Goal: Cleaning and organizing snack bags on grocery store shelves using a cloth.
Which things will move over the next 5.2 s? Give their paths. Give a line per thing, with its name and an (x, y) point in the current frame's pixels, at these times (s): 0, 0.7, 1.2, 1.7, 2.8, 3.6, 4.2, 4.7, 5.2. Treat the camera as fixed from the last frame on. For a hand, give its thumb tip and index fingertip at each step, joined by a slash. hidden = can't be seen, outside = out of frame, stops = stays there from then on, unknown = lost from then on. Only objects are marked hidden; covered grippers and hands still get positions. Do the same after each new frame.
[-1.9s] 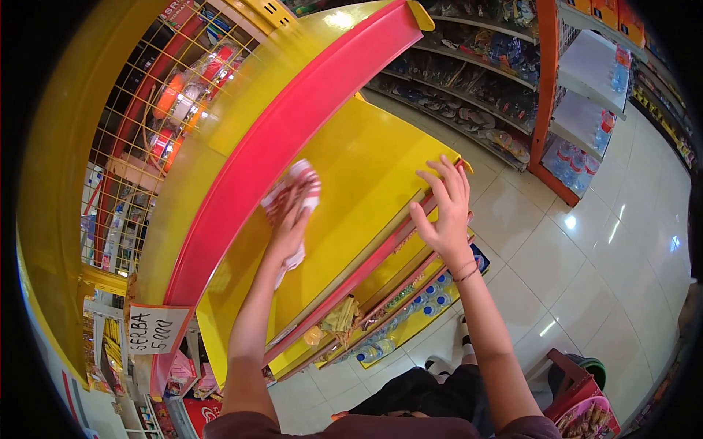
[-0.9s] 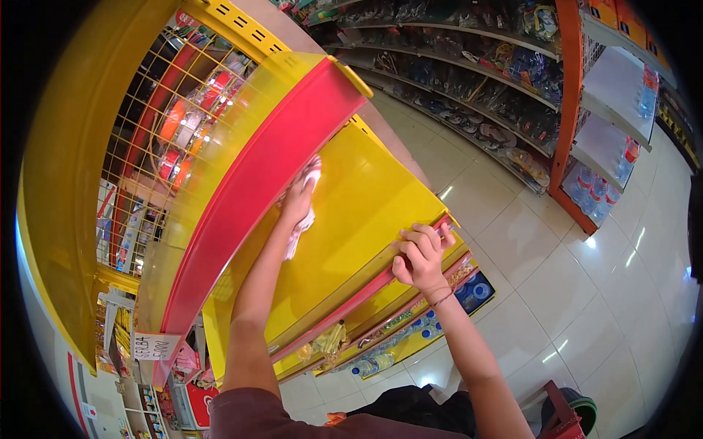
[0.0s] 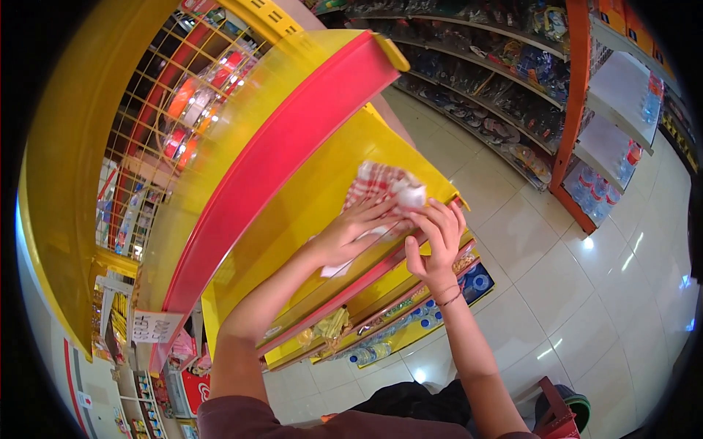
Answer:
red and white checked cloth: (379, 200) (300, 265) (235, 324) (222, 328) (223, 316) (288, 261) (322, 223) (339, 216) (252, 318)
left hand: (381, 242)/(399, 218) (307, 305)/(318, 285) (242, 344)/(247, 330) (224, 330)/(225, 317) (226, 286)/(231, 273) (288, 275)/(291, 255) (323, 237)/(325, 214) (335, 225)/(343, 204) (240, 299)/(250, 299)
right hand: (408, 237)/(414, 219) (296, 311)/(290, 301) (250, 341)/(247, 336) (251, 335)/(248, 332) (250, 343)/(246, 339) (286, 338)/(279, 327) (332, 300)/(330, 281) (341, 309)/(337, 292) (337, 314)/(327, 295)

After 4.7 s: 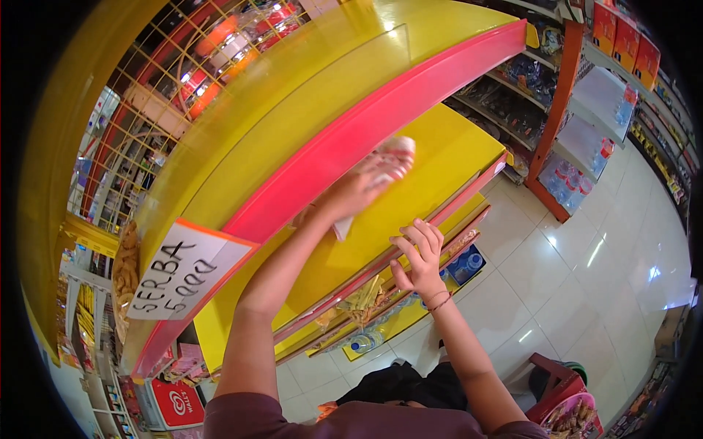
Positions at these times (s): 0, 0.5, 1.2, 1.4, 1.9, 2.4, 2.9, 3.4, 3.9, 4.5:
red and white checked cloth: (382, 170) (269, 295) (293, 363) (301, 392) (320, 422) (458, 423) (456, 426) (449, 430) hidden hidden
left hand: (380, 177)/(384, 159) (255, 272)/(265, 272) (261, 359)/(257, 336) (267, 388)/(260, 377) (296, 417)/(297, 415) (405, 416)/(421, 415) (411, 425)/(432, 425) (389, 413)/(401, 401) (369, 401)/(375, 390) (359, 314)/(358, 291)
right hand: (392, 265)/(392, 243) (395, 266)/(391, 242) (318, 344)/(309, 334) (347, 337)/(310, 362) (335, 428)/(322, 406) (447, 419)/(446, 417) (451, 416)/(450, 418) (443, 431)/(448, 425) (435, 404)/(436, 402) (467, 395)/(470, 388)

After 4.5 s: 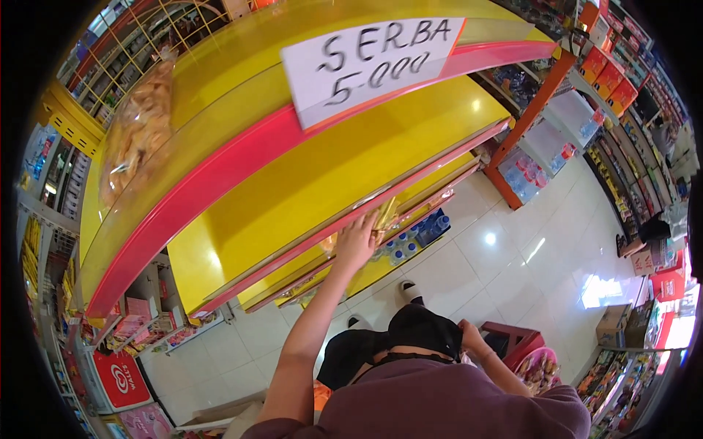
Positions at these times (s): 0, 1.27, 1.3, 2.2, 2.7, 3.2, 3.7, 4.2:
stained yellow cloth: (383, 216) (356, 272) (357, 273) (393, 241) (428, 267) (419, 248) (432, 252) (446, 309)
clear bag of macaroni snacks: (383, 233) (391, 229) (391, 232) (438, 252) (449, 237) (462, 249) (459, 268) (437, 223)
left hand: (372, 238)/(376, 214) (344, 280)/(357, 264) (345, 279)/(358, 263) (407, 261)/(383, 240) (437, 289)/(429, 260) (441, 267)/(400, 252) (459, 266)/(441, 240) (459, 312)/(443, 293)
right hand: (459, 335)/(461, 328) (408, 230)/(406, 227) (412, 234)/(408, 230) (430, 241)/(415, 232) (447, 219)/(434, 211) (450, 246)/(439, 227) (439, 221)/(420, 225) (454, 178)/(422, 184)

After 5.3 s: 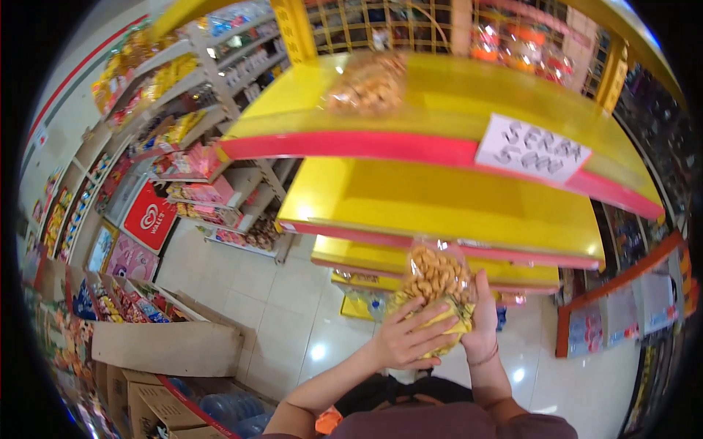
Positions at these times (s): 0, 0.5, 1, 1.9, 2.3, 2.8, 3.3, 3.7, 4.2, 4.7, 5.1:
stained yellow cloth: (439, 324) (432, 321) (459, 336) (450, 298) (490, 317) (546, 274) (508, 301) (567, 265) (529, 314) (569, 253) (553, 309)
clear bag of macaroni snacks: (436, 285) (462, 300) (456, 300) (484, 292) (541, 293) (562, 301) (577, 288) (571, 294) (579, 272) (564, 287) (552, 271)
left hand: (441, 361)/(453, 332) (410, 353)/(431, 317) (451, 364)/(468, 338) (454, 330)/(454, 299) (477, 326)/(500, 322) (548, 302)/(555, 265) (505, 319)/(521, 294) (570, 294)/(575, 262) (533, 329)/(539, 312) (570, 284)/(574, 259) (543, 330)/(554, 313)
right hand: (482, 268)/(450, 250) (513, 291)/(485, 264) (514, 287)/(481, 260) (533, 281)/(518, 266) (564, 286)/(558, 273) (567, 291)/(559, 276) (598, 282)/(588, 271) (586, 278)/(569, 261) (605, 265)/(591, 252) (583, 261)/(560, 247) (585, 251)/(560, 237)

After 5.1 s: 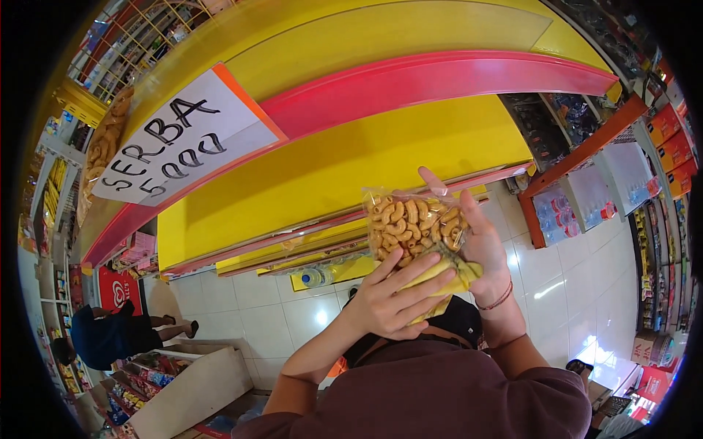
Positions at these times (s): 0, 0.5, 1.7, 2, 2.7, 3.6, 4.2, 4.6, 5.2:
stained yellow cloth: (442, 280) (375, 297) (249, 216) (244, 230) stops
clear bag of macaroni snacks: (415, 233) (419, 222) (401, 273) (395, 273) (391, 277) (343, 305) (341, 337) (342, 332) (345, 295)
orange checked cloth: (337, 368) (337, 368) (337, 368) (337, 368) (332, 392) (245, 346) (191, 402) (256, 356) (284, 379)
left hand: (427, 317)/(444, 287) (337, 279)/(362, 254) (264, 217)/(243, 214) (280, 263)/(261, 246) (337, 383)/(338, 368) (290, 334)/(283, 293) (266, 395)/(242, 346) (316, 349)/(297, 330) (316, 368)/(315, 360)
right hand: (470, 185)/(421, 172) (501, 177)/(453, 151) (411, 277)/(403, 253) (402, 276)/(398, 247) (391, 284)/(392, 251) (341, 319)/(339, 280) (336, 312)/(335, 289) (339, 321)/(331, 300) (366, 299)/(356, 275)

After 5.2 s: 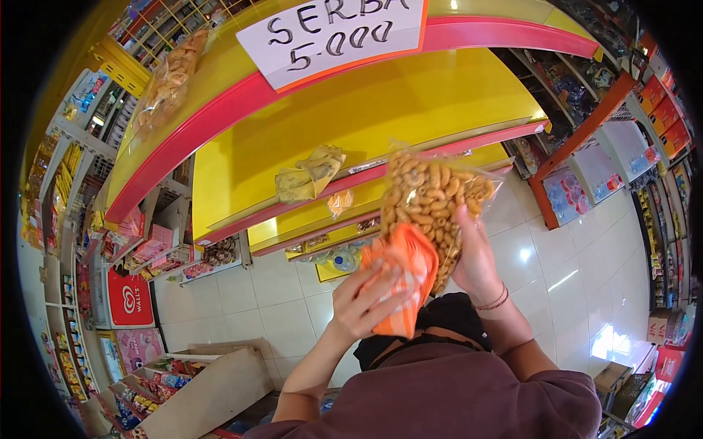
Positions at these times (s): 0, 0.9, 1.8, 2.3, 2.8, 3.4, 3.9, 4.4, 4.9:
clear bag of macaroni snacks: (431, 211) (423, 193) (429, 202) (438, 221) (419, 241) (447, 189) (464, 188) (450, 203) (433, 195)
orange checked cloth: (401, 277) (417, 273) (403, 275) (391, 217) (373, 187) (359, 269) (427, 189) (396, 264) (401, 262)
left hand: (399, 300)/(405, 282) (415, 289)/(430, 276) (392, 297)/(396, 281) (416, 245)/(404, 223) (402, 222)/(392, 200) (370, 292)/(355, 277) (433, 244)/(438, 187) (394, 258)/(404, 236) (406, 251)/(396, 230)
right hand: (453, 208)/(437, 193) (476, 168)/(435, 161) (459, 196)/(440, 184) (439, 231)/(421, 201) (440, 214)/(411, 196) (497, 177)/(480, 154) (457, 201)/(455, 177) (470, 185)/(461, 170) (447, 212)/(445, 185)

